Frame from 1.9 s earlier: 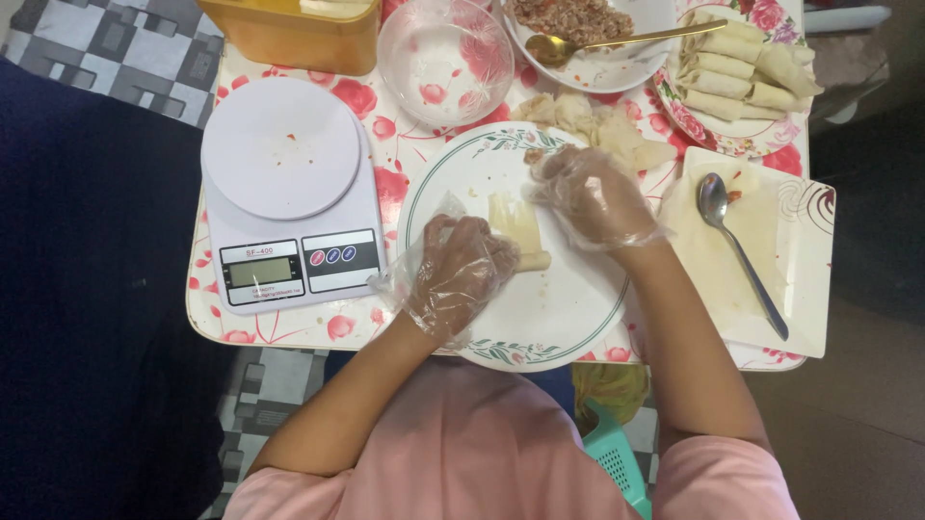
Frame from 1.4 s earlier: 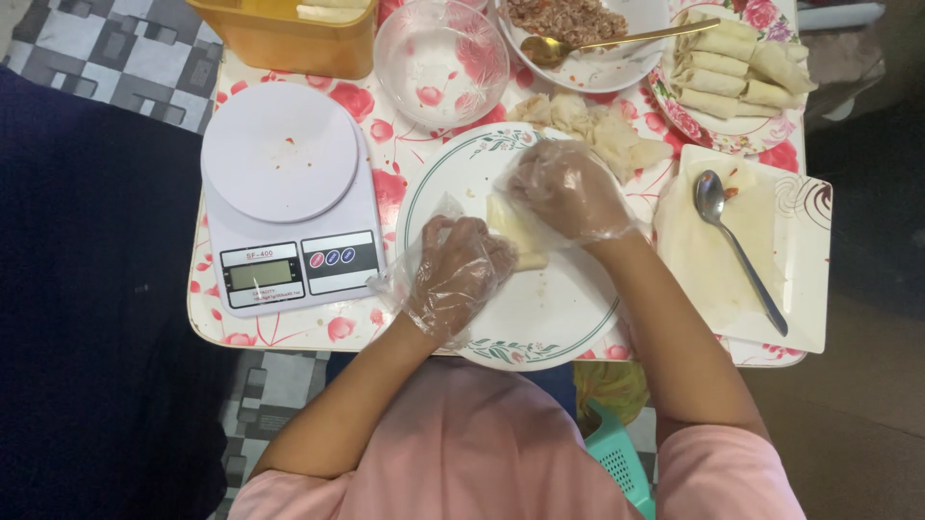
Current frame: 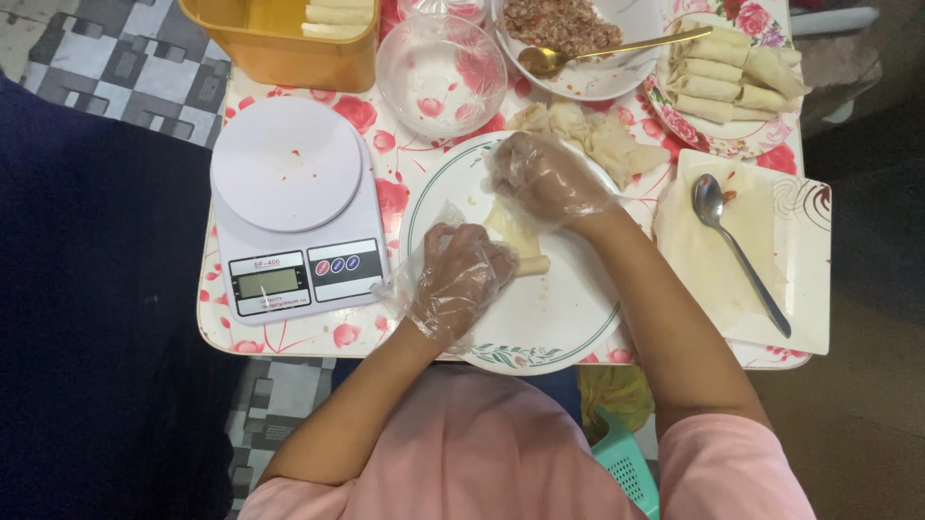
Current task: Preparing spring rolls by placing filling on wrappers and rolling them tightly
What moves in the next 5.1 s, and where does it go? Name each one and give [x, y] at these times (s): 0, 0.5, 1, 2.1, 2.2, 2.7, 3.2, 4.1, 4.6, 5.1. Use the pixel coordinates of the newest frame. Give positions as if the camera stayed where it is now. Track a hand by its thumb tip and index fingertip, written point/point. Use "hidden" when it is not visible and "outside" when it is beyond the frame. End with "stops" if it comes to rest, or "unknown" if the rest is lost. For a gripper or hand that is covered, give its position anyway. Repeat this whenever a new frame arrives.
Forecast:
spring roll: [520, 264] [521, 262] [519, 264] [509, 261] [510, 259] [518, 259] [515, 262] [514, 247] [518, 244] [519, 239]
left hand: [502, 280]/[498, 280] [514, 269]/[509, 271] [516, 266]/[508, 272] [506, 267]/[491, 271] [507, 265]/[491, 271] [515, 257]/[492, 269] [505, 274]/[485, 276] [484, 216]/[489, 243] [487, 241]/[475, 244] [511, 242]/[501, 259]
right hand: [488, 191]/[500, 192] [492, 202]/[496, 196] [500, 196]/[508, 183] [535, 263]/[537, 260] [534, 259]/[536, 258] [530, 271]/[531, 265] [531, 262]/[532, 261] [535, 261]/[529, 259] [544, 252]/[537, 237] [551, 239]/[544, 234]

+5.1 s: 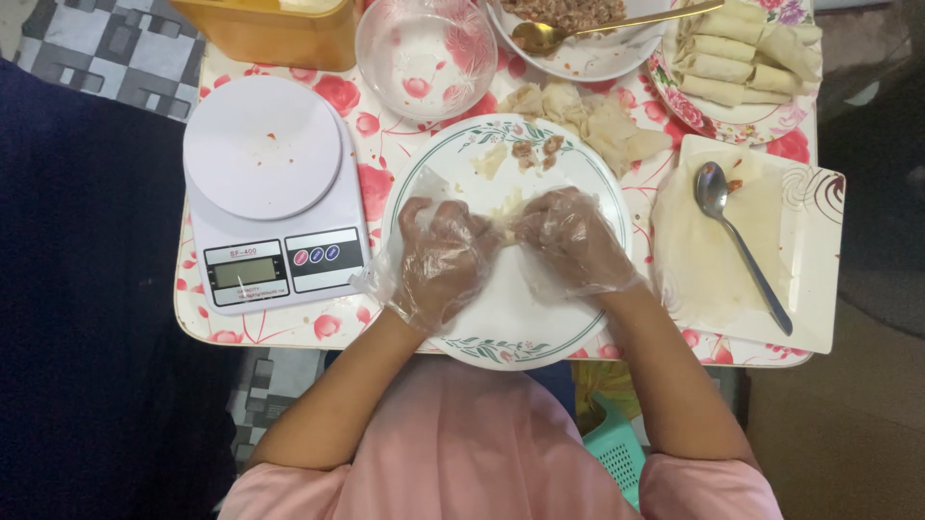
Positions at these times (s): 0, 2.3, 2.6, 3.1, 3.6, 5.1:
spring roll: [507, 233] [507, 237] [523, 238] [493, 218] stops
left hand: [499, 236]/[489, 254] [491, 245]/[476, 225] [512, 255]/[516, 234] [496, 230]/[497, 201] [482, 211]/[499, 205] [512, 235]/[506, 205]
right hand: [541, 233]/[533, 228] [546, 222]/[532, 218] [538, 246]/[540, 226] [513, 236]/[517, 193] [541, 218]/[537, 194] [523, 236]/[528, 212]

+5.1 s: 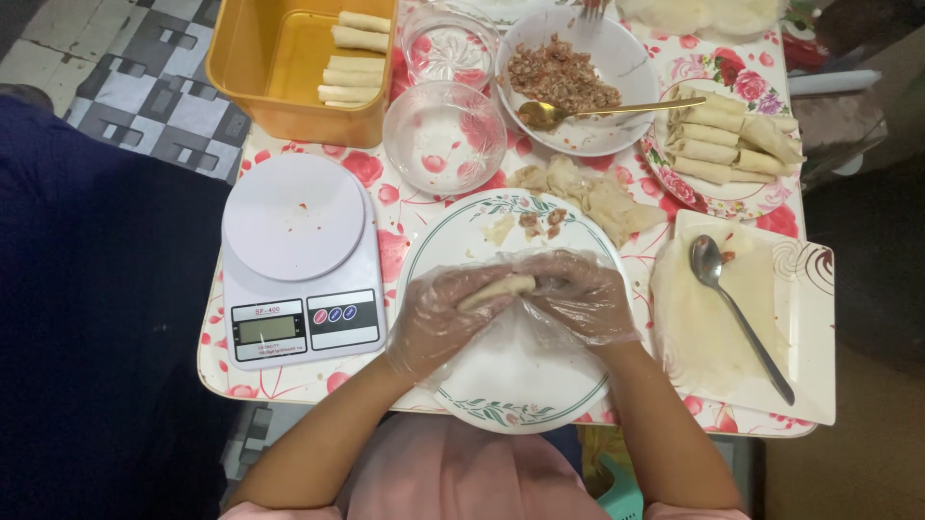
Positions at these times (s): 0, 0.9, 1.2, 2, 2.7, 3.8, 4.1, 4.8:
spring roll: [499, 290] [500, 298] [501, 293] [502, 293] [476, 284] [465, 287] [469, 287] [476, 288]
left hand: [519, 304]/[514, 277] [508, 301]/[500, 285] [512, 300]/[499, 281] [510, 304]/[499, 268] [489, 295]/[480, 270] [473, 291]/[467, 277] [478, 294]/[472, 277] [486, 294]/[480, 279]
right hand: [529, 300]/[533, 277] [540, 300]/[536, 293] [523, 309]/[538, 256] [530, 314]/[544, 260] [560, 235]/[571, 216] [533, 290]/[516, 291] [520, 285]/[510, 285] [546, 281]/[522, 293]

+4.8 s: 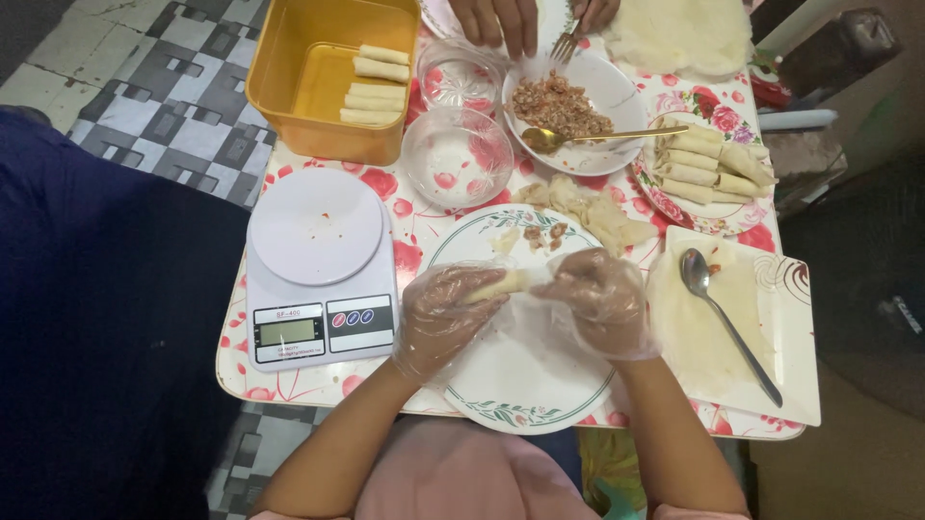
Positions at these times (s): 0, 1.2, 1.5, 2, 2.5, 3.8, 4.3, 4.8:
spring roll: [494, 287] [498, 294] [502, 294] [503, 296] [506, 297] [520, 294] [525, 299] [530, 313]
left hand: [503, 293]/[499, 278] [508, 303]/[502, 272] [510, 314]/[508, 280] [514, 316]/[511, 275] [519, 315]/[513, 275] [509, 314]/[510, 296] [490, 297]/[498, 287] [505, 320]/[509, 312]
right hand: [558, 281]/[537, 291] [520, 289]/[519, 271] [524, 296]/[509, 305] [524, 305]/[527, 306] [517, 309]/[510, 310] [541, 312]/[547, 295] [544, 313]/[547, 302] [544, 321]/[545, 304]

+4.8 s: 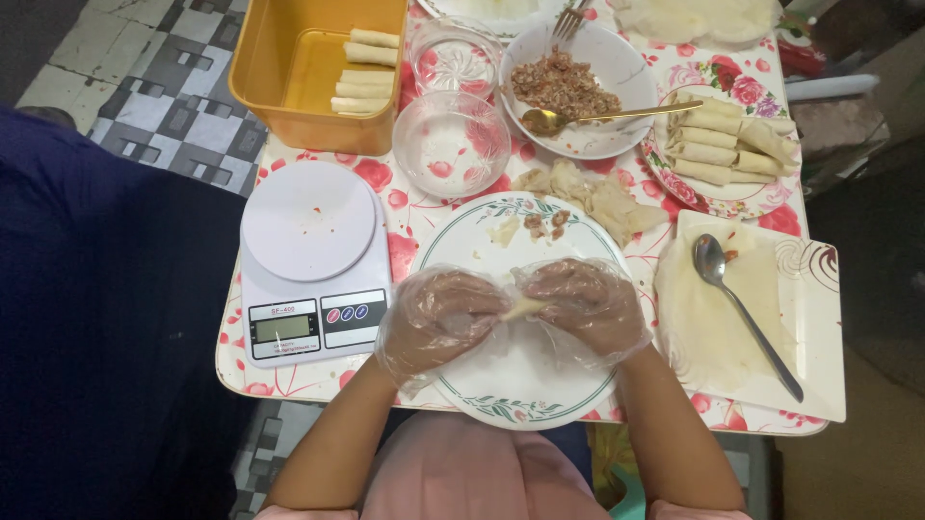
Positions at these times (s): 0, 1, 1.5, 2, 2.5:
spring roll: [526, 308] [527, 308] [527, 306] [530, 306] [516, 283]
left hand: [498, 316]/[502, 307] [489, 315]/[498, 309] [495, 308]/[505, 303] [495, 320]/[511, 308] [498, 303]/[497, 278]
right hand: [543, 315]/[542, 297] [548, 312]/[545, 294] [539, 317]/[537, 294] [535, 322]/[537, 295] [535, 309]/[541, 270]

